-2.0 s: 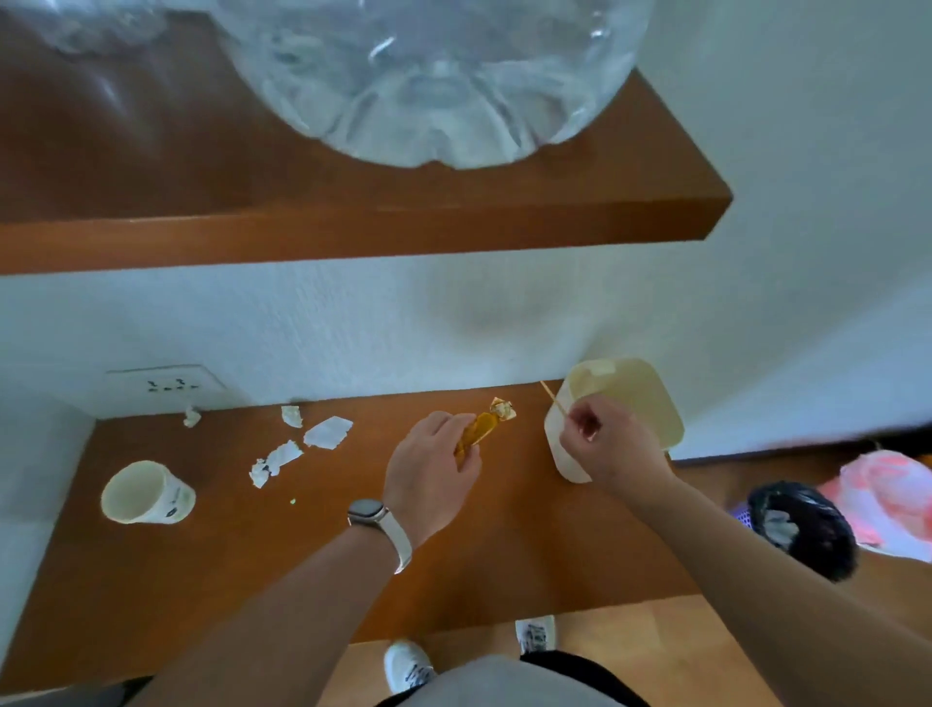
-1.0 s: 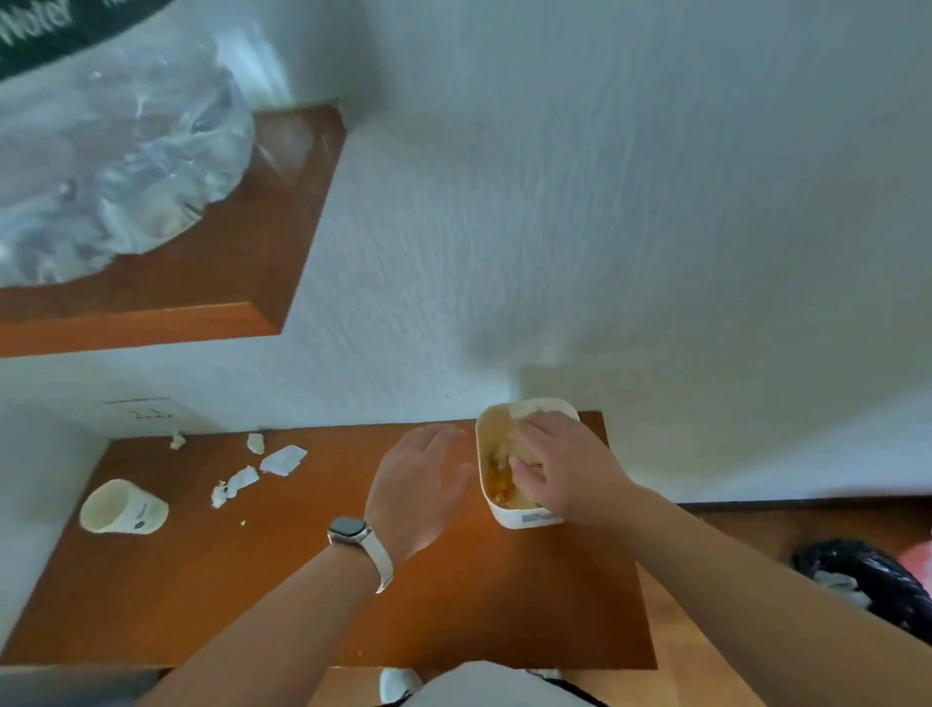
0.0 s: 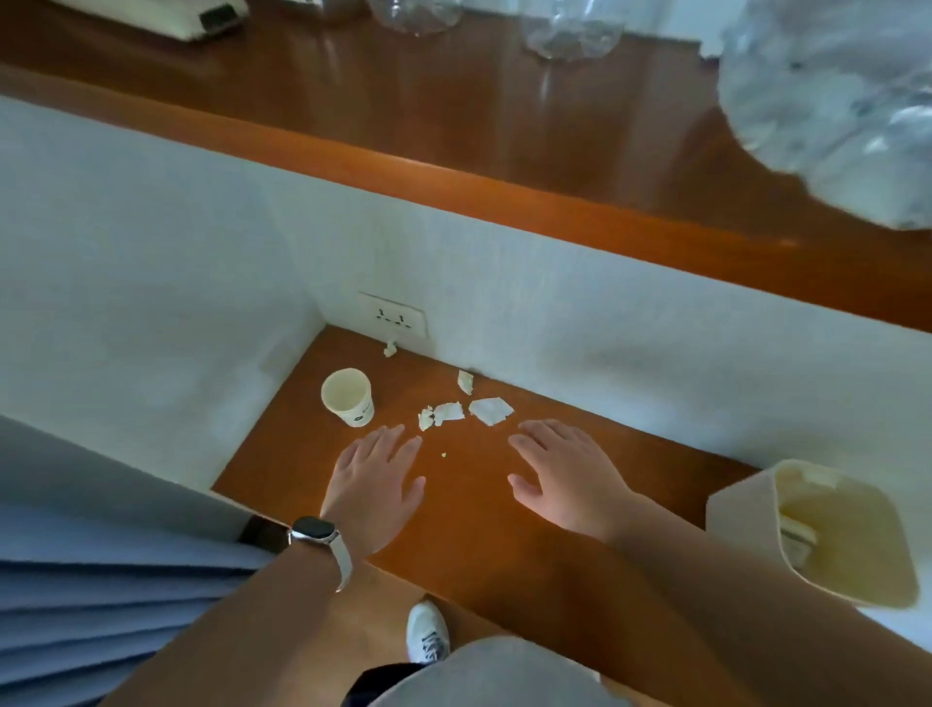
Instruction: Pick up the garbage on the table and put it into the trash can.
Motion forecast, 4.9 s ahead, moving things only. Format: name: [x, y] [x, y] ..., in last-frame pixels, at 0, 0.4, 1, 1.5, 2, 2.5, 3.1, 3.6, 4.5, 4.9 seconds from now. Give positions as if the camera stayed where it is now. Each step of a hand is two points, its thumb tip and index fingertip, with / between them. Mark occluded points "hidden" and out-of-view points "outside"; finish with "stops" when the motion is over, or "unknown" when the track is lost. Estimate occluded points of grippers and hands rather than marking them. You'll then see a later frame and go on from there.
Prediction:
paper cup: [348, 396] [348, 396] [348, 396] [353, 397] [346, 408] [385, 401] [590, 425] [827, 489] [818, 521] [818, 521]
crumpled white tissue: [440, 415] [440, 415] [426, 421] [412, 429] [410, 436] [466, 429] [672, 473] [864, 546] hidden hidden
left hand: [425, 470]/[419, 431] [335, 457]/[328, 427] [363, 419]/[317, 384] [368, 413]/[339, 385] [360, 423]/[332, 395] [396, 426]/[370, 385] [604, 465]/[583, 405] [875, 543]/[848, 471] [842, 541]/[814, 475] [679, 514]/[663, 457]
right hand: [508, 476]/[510, 439] [433, 453]/[443, 421] [414, 428]/[424, 408] [415, 431]/[411, 407] [412, 433]/[412, 429] [465, 432]/[467, 419] [674, 484]/[676, 475] [889, 559]/[885, 545] [903, 577]/[883, 539] [746, 529]/[736, 488]

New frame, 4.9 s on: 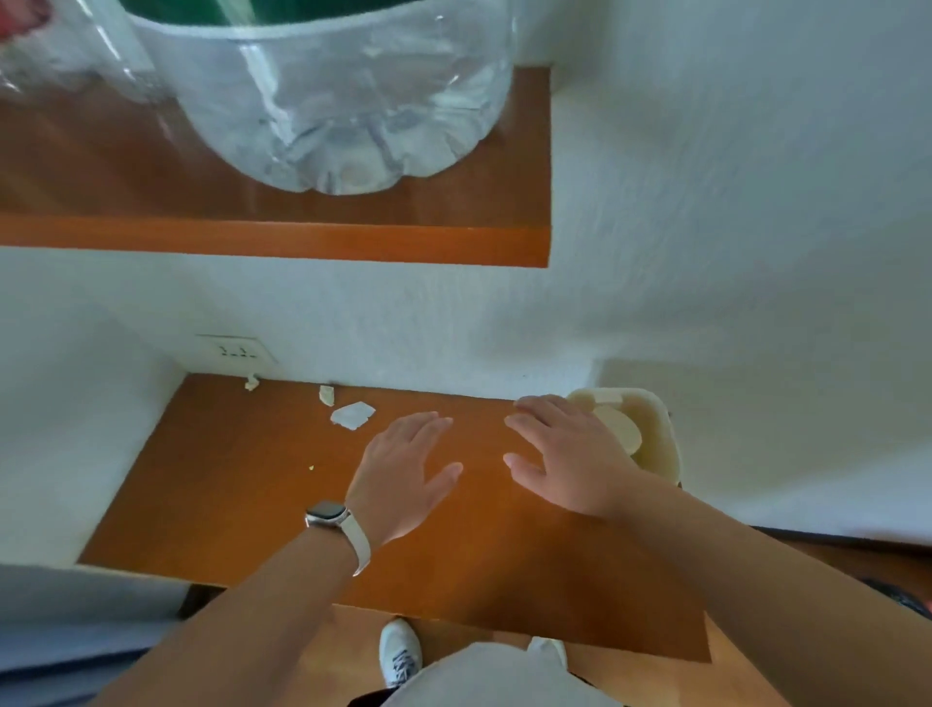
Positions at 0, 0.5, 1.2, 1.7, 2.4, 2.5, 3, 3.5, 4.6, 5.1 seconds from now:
flat white tissue piece: [352, 415] [352, 415] [350, 414] [350, 422] [360, 442] [371, 440] [513, 419] [640, 447] hidden hidden
cream paper scrap: [326, 395] [326, 395] [326, 395] [327, 405] [323, 422] [324, 421] [445, 402] [591, 426] hidden hidden
small cream trash can: [633, 434] [633, 434] [633, 434] [633, 434] [633, 434] [633, 434] [633, 434] [633, 434] [601, 448] [543, 435]
left hand: [461, 458]/[449, 413] [307, 466]/[300, 427] [310, 410]/[312, 386] [316, 402]/[321, 394] [307, 423]/[306, 430] [312, 424]/[307, 430] [434, 406]/[442, 393] [598, 430]/[598, 414] [554, 471]/[541, 422] [428, 471]/[410, 435]
right hand: [509, 455]/[511, 423] [362, 457]/[372, 425] [341, 423]/[354, 399] [337, 426]/[342, 410] [348, 440]/[354, 434] [361, 439]/[365, 436] [511, 426]/[508, 433] [641, 454]/[643, 462] [629, 504]/[666, 421] [557, 479]/[588, 401]

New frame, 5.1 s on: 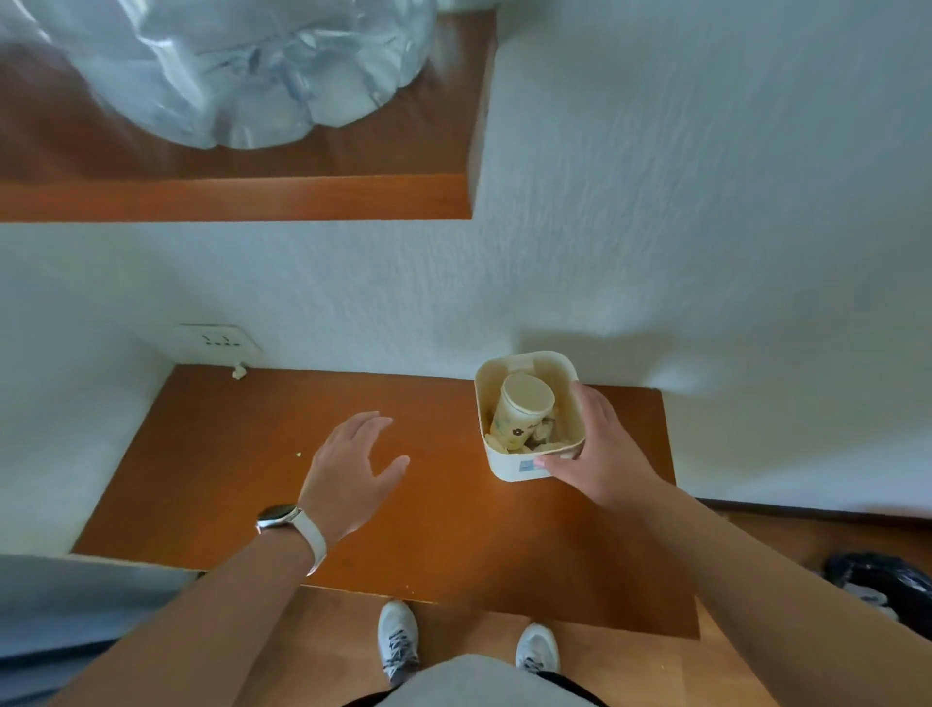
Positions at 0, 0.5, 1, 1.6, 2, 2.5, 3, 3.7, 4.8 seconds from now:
small paper wad: [239, 372] [239, 372] [239, 372] [219, 373] [205, 374] hidden hidden hidden hidden
small cream trash can: [530, 415] [410, 399] [297, 389] [275, 386] [269, 383] [261, 383] [259, 383] [415, 389] [571, 386]
left hand: [406, 453]/[389, 418] [268, 439]/[256, 415] [220, 396]/[215, 379] [234, 378]/[241, 377] [205, 367]/[211, 362] [227, 392]/[232, 375] [226, 433]/[225, 362] [394, 430]/[382, 358] [548, 430]/[537, 366]
right hand: [538, 458]/[569, 377] [401, 437]/[433, 362] [272, 426]/[307, 357] [248, 422]/[290, 355] [246, 421]/[287, 355] [238, 418]/[280, 352] [242, 421]/[280, 358] [405, 432]/[450, 372] [599, 427]/[632, 376]

